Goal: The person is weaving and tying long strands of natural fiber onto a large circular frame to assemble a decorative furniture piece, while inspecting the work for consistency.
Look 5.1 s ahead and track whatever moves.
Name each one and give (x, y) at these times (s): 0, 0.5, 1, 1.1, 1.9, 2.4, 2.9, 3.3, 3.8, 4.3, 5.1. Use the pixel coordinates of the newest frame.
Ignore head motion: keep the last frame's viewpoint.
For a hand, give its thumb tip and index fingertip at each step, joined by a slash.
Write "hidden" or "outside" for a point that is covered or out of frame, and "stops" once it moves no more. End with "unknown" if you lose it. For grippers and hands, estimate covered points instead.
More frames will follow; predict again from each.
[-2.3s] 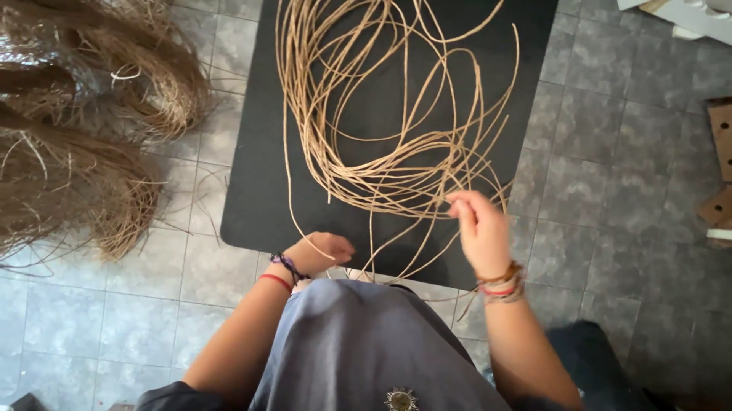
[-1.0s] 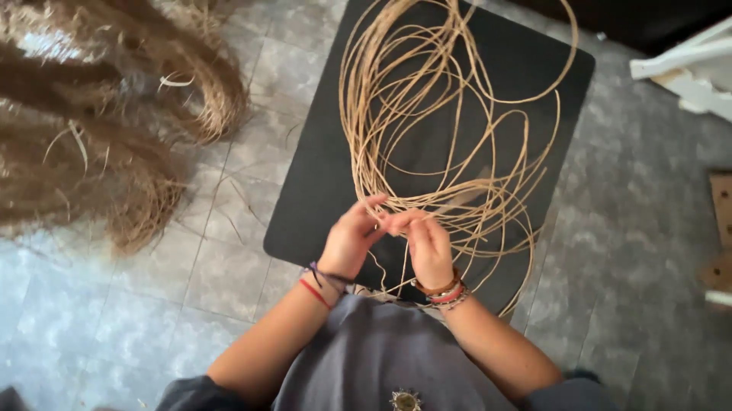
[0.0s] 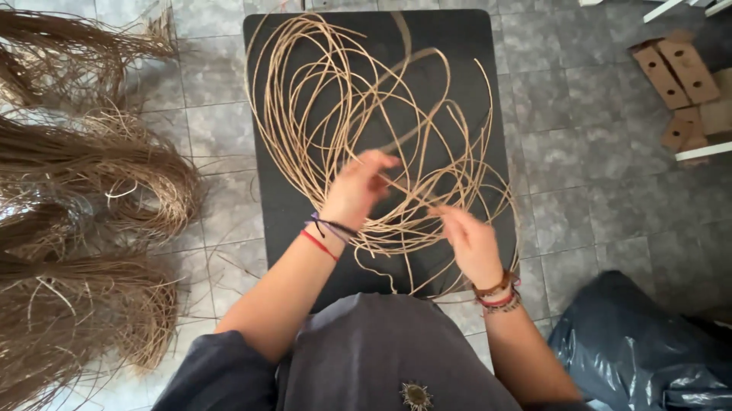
tan fiber strands: (406, 192) (428, 209) (439, 213) (440, 226) (433, 221) (440, 206) (435, 185) (429, 179) (430, 185) (441, 213) (485, 315)
left hand: (378, 157)/(389, 162) (424, 205)/(432, 217) (412, 197)/(421, 208) (443, 224)/(451, 234) (438, 222)/(436, 236) (430, 210)/(426, 225) (348, 154)/(365, 165) (355, 147)/(370, 159) (374, 161)/(378, 188) (410, 199)/(426, 213) (467, 298)/(491, 308)
right hand: (447, 219)/(437, 208) (454, 206)/(439, 202) (475, 221)/(465, 217) (451, 231)/(443, 223) (446, 227)/(434, 220) (462, 221)/(449, 204) (519, 220)/(504, 204) (500, 212)/(484, 199) (495, 216)/(481, 199) (460, 230)/(447, 216) (501, 328)/(485, 313)

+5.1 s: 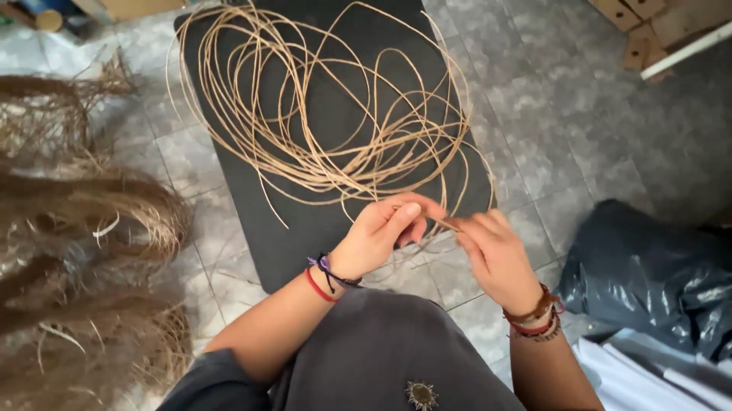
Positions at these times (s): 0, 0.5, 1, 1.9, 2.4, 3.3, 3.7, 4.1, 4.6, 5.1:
tan fiber strands: (441, 221) (495, 291) (467, 308) outside outside outside outside outside outside outside
left hand: (416, 204)/(442, 210) (496, 317)/(496, 297) (364, 402)/(341, 370) outside outside outside outside outside outside outside
right hand: (462, 233)/(447, 225) (498, 307)/(497, 303) (524, 310)/(516, 304) outside outside outside outside outside outside outside

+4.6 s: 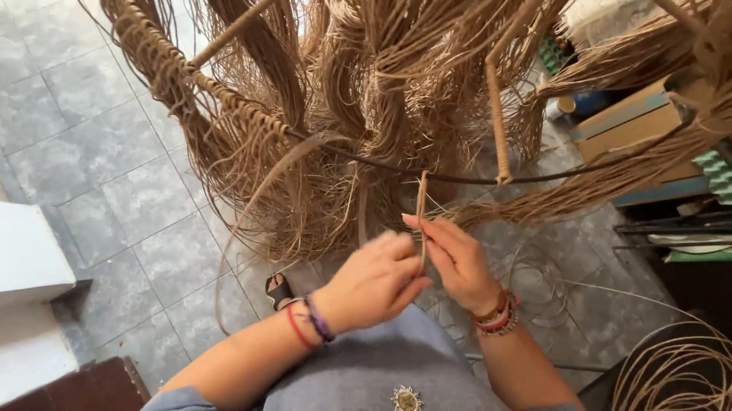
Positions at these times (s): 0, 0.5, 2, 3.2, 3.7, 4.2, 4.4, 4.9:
tan fiber strands: (421, 211) (431, 192) (416, 204) (414, 203) (406, 188) (398, 196) (396, 197) (395, 208)
left hand: (429, 281)/(410, 279) (428, 186)/(407, 152) (407, 203)/(393, 187) (389, 231)/(392, 210) (378, 223)/(404, 218) (311, 86)/(333, 141) (300, 76)/(325, 131) (361, 237)/(383, 270)
right hand: (429, 239)/(411, 220) (444, 211)/(437, 202) (414, 229)/(406, 229) (410, 229)/(404, 231) (411, 220)/(405, 214) (418, 228)/(398, 228) (417, 233)/(397, 237) (392, 253)/(382, 229)

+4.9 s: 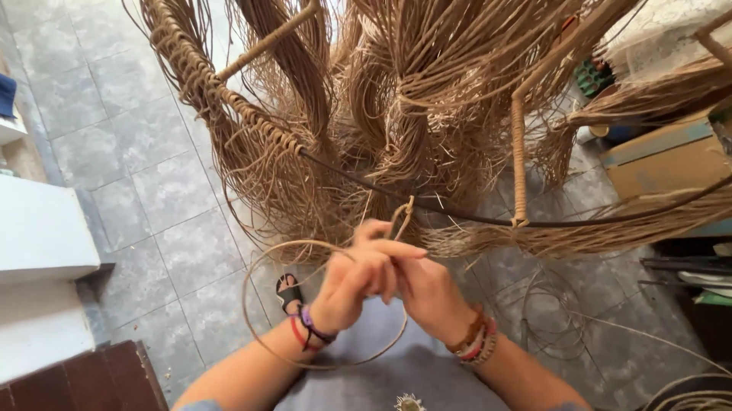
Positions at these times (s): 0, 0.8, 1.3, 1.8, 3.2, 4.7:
tan fiber strands: (400, 226) (315, 189) (327, 203) hidden hidden hidden
circular frame with hanging fibers: (417, 120) (372, 99) (395, 118) stops
left hand: (359, 258)/(381, 290) (314, 218)/(312, 227) (276, 260)/(311, 244) outside outside outside
right hand: (395, 270)/(386, 245) (411, 206)/(425, 209) (364, 277)/(376, 242) outside outside outside

